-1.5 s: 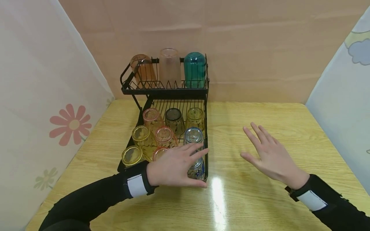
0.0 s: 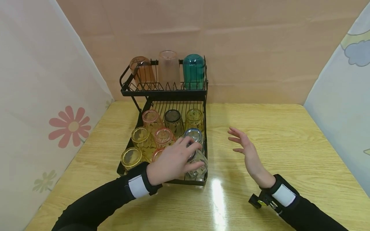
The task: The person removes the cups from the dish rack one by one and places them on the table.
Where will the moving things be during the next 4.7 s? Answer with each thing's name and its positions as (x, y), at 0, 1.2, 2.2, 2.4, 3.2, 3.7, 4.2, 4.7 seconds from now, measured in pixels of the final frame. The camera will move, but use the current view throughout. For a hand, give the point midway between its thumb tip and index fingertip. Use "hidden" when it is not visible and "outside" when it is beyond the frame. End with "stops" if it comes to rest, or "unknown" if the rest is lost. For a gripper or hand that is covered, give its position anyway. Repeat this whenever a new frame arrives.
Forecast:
clear blue cup: (197, 164) (219, 117) (234, 115) (233, 116) (236, 138) (235, 128) (231, 123) (230, 123)
left hand: (206, 158) (215, 108) (235, 106) (235, 107) (204, 139) (193, 144) (179, 141) (169, 145)
right hand: (241, 131) (250, 101) (251, 102) (249, 104) (246, 125) (237, 119) (232, 115) (230, 114)

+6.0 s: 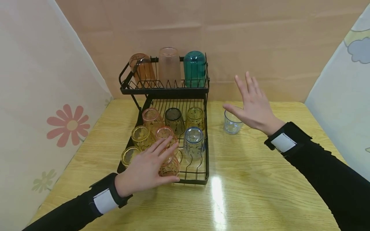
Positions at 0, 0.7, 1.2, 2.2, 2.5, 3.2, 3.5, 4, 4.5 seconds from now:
clear pink cup: (168, 164) (168, 164) (168, 164) (162, 144) (165, 138) (162, 120) (167, 121) (170, 123) (185, 132)
left hand: (180, 163) (181, 161) (179, 162) (169, 141) (167, 131) (158, 112) (161, 114) (168, 118) (177, 133)
right hand: (235, 90) (228, 118) unknown

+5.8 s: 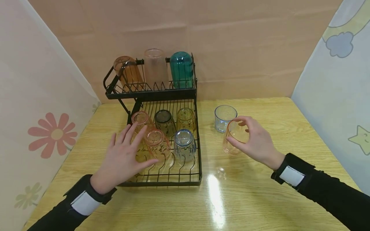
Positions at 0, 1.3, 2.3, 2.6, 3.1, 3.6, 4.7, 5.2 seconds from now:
clear pink cup: (236, 137) (248, 118) (253, 117) stops
clear yellow cup: (122, 164) (122, 164) (122, 164) (122, 164) (132, 163) (131, 164) (122, 158) (117, 149)
left hand: (153, 145) (130, 149) (128, 153) (131, 156) (133, 161) (134, 160) (123, 153) (118, 144)
right hand: (236, 130) (248, 111) unknown

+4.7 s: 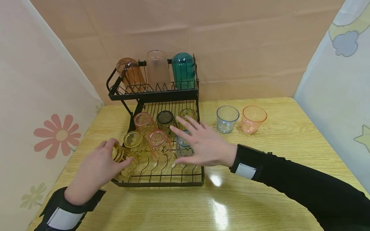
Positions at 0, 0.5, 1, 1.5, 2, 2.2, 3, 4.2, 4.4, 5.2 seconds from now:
clear yellow cup: (124, 160) (119, 152) (125, 138) (143, 124) (164, 127) (166, 129) (190, 132) (263, 132) (271, 129) (280, 121)
left hand: (126, 154) (121, 145) (123, 129) (136, 117) (158, 123) (161, 124) (170, 138) (149, 136) (144, 135) (123, 126)
right hand: (175, 144) (170, 146) (168, 134) (174, 112) (179, 107) (179, 110) (200, 115) (264, 125) (272, 121) (282, 112)

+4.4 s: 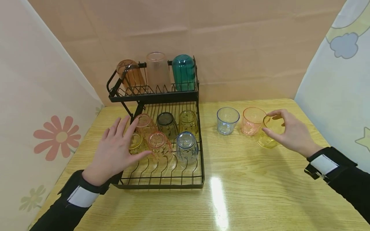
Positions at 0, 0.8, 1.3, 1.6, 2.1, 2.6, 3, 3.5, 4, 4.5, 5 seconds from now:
clear yellow cup: (272, 131) (280, 123) stops
clear blue cup: (187, 148) (187, 148) (187, 148) (187, 148) (187, 148) (187, 148) (187, 148) (191, 148) (190, 147) (190, 140) (186, 127)
left hand: (144, 137) (123, 128) (129, 125) (143, 124) (170, 130) (191, 141) (200, 143) (200, 146) (198, 147) (196, 139) (188, 125)
right hand: (273, 123) (282, 114) (282, 112) (280, 109) (277, 94) (269, 92) (257, 103) (243, 121) (229, 131) (223, 127) (221, 115)

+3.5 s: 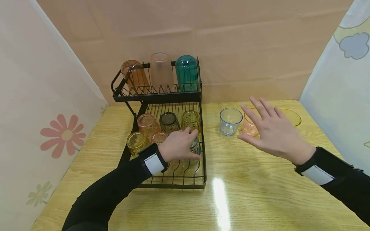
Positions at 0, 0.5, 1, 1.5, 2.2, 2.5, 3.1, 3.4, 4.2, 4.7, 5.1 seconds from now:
clear blue cup: (193, 148) (192, 148) (192, 141) (188, 128) (193, 121) (194, 120) (202, 123) (214, 132) (276, 150) (304, 146) (313, 137)
left hand: (202, 146) (200, 147) (198, 139) (190, 125) (190, 119) (194, 119) (199, 123) (198, 133) (186, 148) (173, 141) (165, 138)
right hand: (246, 122) (232, 132) (226, 128) (224, 116) (213, 106) (208, 106) (214, 111) (225, 119) (276, 141) (304, 138) (315, 127)

